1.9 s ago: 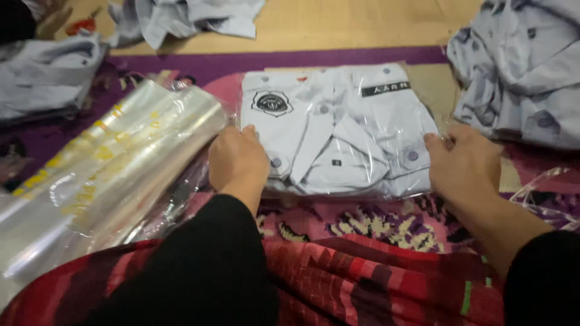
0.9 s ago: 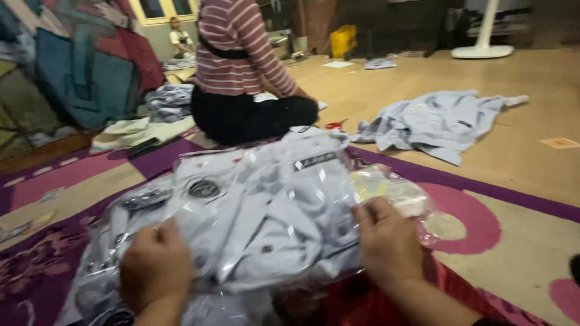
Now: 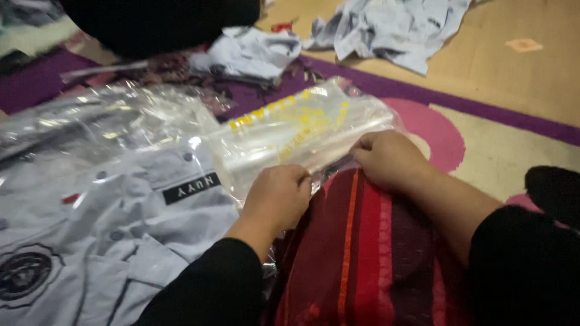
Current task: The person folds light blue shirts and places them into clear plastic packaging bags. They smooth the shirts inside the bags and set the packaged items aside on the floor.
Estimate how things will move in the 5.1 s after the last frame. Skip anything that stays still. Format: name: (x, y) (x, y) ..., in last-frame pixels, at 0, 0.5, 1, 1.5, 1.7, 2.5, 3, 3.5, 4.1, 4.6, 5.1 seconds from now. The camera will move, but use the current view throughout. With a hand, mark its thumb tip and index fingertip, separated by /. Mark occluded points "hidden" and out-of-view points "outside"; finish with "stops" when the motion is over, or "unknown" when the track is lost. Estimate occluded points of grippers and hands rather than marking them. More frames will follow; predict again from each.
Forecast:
pack of clear plastic bags with yellow print: (299, 134) (299, 134) (299, 134) (299, 134) (299, 134) (299, 134) (299, 134) (299, 134) (299, 134) (299, 134) (314, 129)
single clear plastic bag: hidden hidden hidden hidden (358, 134) (461, 122) (537, 182) (548, 206) (545, 211) (524, 197) (525, 197)
left hand: (309, 181)/(311, 179) (299, 162)/(294, 158) (313, 162)/(312, 145) (306, 162)/(302, 161) (316, 149)/(308, 158) (373, 135)/(360, 124) (480, 162)/(481, 167) (543, 207)/(538, 203) (432, 175)/(438, 155) (436, 169)/(409, 144) (424, 142)/(391, 129)
right hand: (354, 156)/(352, 154) (329, 156)/(327, 148) (328, 150)/(338, 157) (325, 159)/(322, 144) (321, 147)/(316, 142) (511, 115)/(515, 116) outside (521, 185)/(516, 189) outside (566, 238)/(560, 219) (511, 239)/(526, 206)

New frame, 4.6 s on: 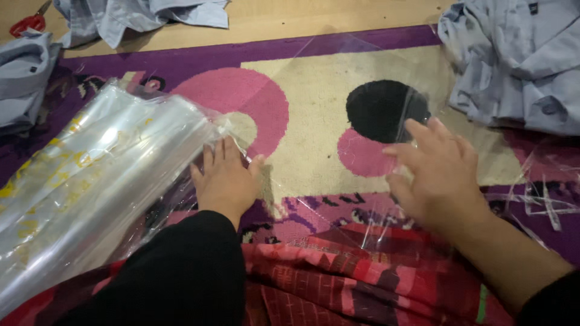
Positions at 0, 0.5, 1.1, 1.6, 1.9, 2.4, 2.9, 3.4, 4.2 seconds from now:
pack of clear plastic bags with yellow print: (91, 186) (82, 184) (70, 148) (73, 181) stops
single clear plastic bag: (349, 145) (350, 142) (322, 122) (329, 123) (332, 121) (330, 121) (329, 125) (337, 125) (342, 121)
left hand: (259, 155)/(226, 135) (226, 134)/(192, 129) (150, 135)/(119, 129) (319, 178)/(311, 168) (339, 175)/(340, 173) (349, 186)/(355, 154) (336, 167)/(341, 168) (381, 188)/(367, 180) (515, 110)/(510, 108)
right hand: (390, 176)/(382, 154) (356, 192)/(358, 147) (299, 154)/(317, 125) (378, 178)/(385, 149) (387, 190)/(385, 180) (369, 162)/(370, 168) (363, 196)/(347, 174) (398, 169)/(404, 169) outside

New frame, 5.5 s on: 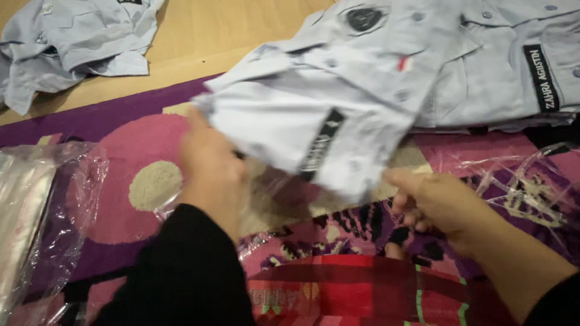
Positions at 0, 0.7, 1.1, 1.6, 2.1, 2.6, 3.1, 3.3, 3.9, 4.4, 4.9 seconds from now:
single clear plastic bag: (258, 204) (258, 204) (258, 204) (258, 204) (258, 204) (258, 204) (207, 188) (206, 180) (166, 128) (179, 152) (184, 149)
light blue shirt with WILDAN name tag: (335, 100) (259, 187) (265, 179) (261, 186) (257, 192) (273, 172) (323, 154) (322, 152) (325, 164) (330, 166) (346, 171)
left hand: (189, 108)/(218, 116) (155, 209)/(157, 193) (160, 192)/(162, 192) (158, 196)/(145, 204) (172, 191)/(182, 168) (282, 188)/(287, 186) (240, 196)/(240, 187) (228, 204)/(233, 181) (161, 131)/(111, 87) (222, 180)/(209, 172) (226, 194)/(236, 193)
right hand: (385, 175)/(398, 203) (312, 250)/(330, 261) (329, 142)/(342, 139) (316, 143)/(330, 145) (295, 150)/(310, 140) (273, 154)/(293, 164) (328, 126)/(346, 143) (329, 120)/(356, 145) (324, 138)/(357, 149) (327, 138)/(354, 149) (336, 141)/(362, 145)

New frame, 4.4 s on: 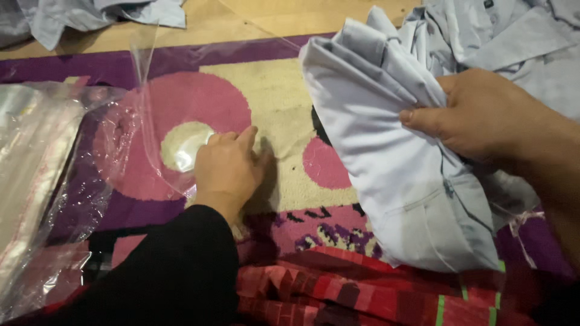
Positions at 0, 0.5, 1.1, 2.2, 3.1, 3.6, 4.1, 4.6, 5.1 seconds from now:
single clear plastic bag: (227, 113) (229, 111) (227, 115) (227, 127) (250, 144) (289, 155) (340, 123) (348, 120) (321, 109)
light blue shirt with WILDAN name tag: (403, 149) (419, 157) (425, 167) (439, 160) (421, 171) (434, 181) (428, 172) (410, 196) (389, 203)
left hand: (267, 149)/(252, 139) (267, 164)/(275, 165) (239, 152)/(240, 156) (226, 132)/(235, 140) (294, 107)/(302, 107) (321, 95)/(322, 73) (382, 131)/(390, 95) (350, 99)/(325, 57) (308, 84)/(297, 49)
right hand: (402, 119)/(429, 135) (412, 124)/(436, 133) (415, 137)/(438, 142) (439, 133)/(455, 146) (414, 151)/(378, 134) (419, 152)/(388, 140) (419, 131)/(417, 125) (365, 154)/(365, 139) (363, 161)/(353, 144)

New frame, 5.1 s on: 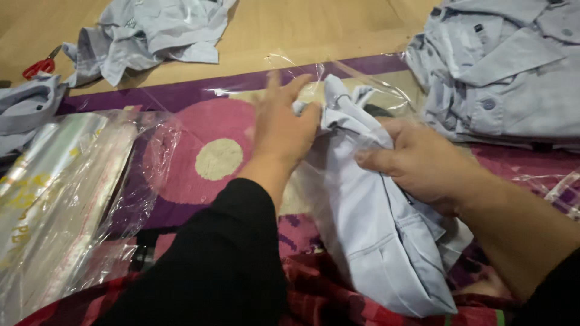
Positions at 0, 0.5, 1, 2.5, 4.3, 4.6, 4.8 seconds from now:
single clear plastic bag: (326, 122) (334, 121) (348, 121) (364, 140) (325, 166) (320, 158) (329, 162)
light blue shirt with WILDAN name tag: (385, 199) (376, 203) (370, 198) (375, 191) (345, 198) (339, 182) (338, 189)
left hand: (316, 104)/(307, 77) (297, 120)/(230, 123) (278, 119)/(289, 136) (283, 158)/(279, 144) (244, 163)/(252, 170) (245, 159)/(251, 171) (250, 165)/(262, 171)
right hand: (361, 163)/(354, 150) (353, 161)/(352, 157) (356, 158)/(357, 149) (366, 149)/(358, 140) (294, 210)/(311, 178) (293, 191)/(306, 163) (303, 252)/(292, 192)

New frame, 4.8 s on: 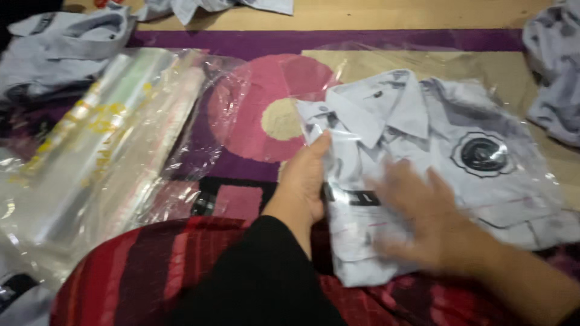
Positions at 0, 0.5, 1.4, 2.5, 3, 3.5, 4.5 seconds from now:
single clear plastic bag: (426, 145) (436, 157) (429, 142) (417, 142) (397, 150) (405, 148) (406, 146)
light blue shirt with WILDAN name tag: (430, 177) (434, 176) (429, 150) (412, 159) (401, 158) (409, 160) (397, 128)
left hand: (331, 134)/(340, 143) (324, 145)/(328, 165) (361, 163)/(325, 162) (344, 160)/(341, 167) (375, 160)/(363, 161) (356, 150)/(362, 163) (342, 156)/(317, 176)
right hand: (371, 235)/(368, 171) (405, 251)/(367, 189) (393, 213)/(360, 171) (399, 184)/(380, 160) unknown

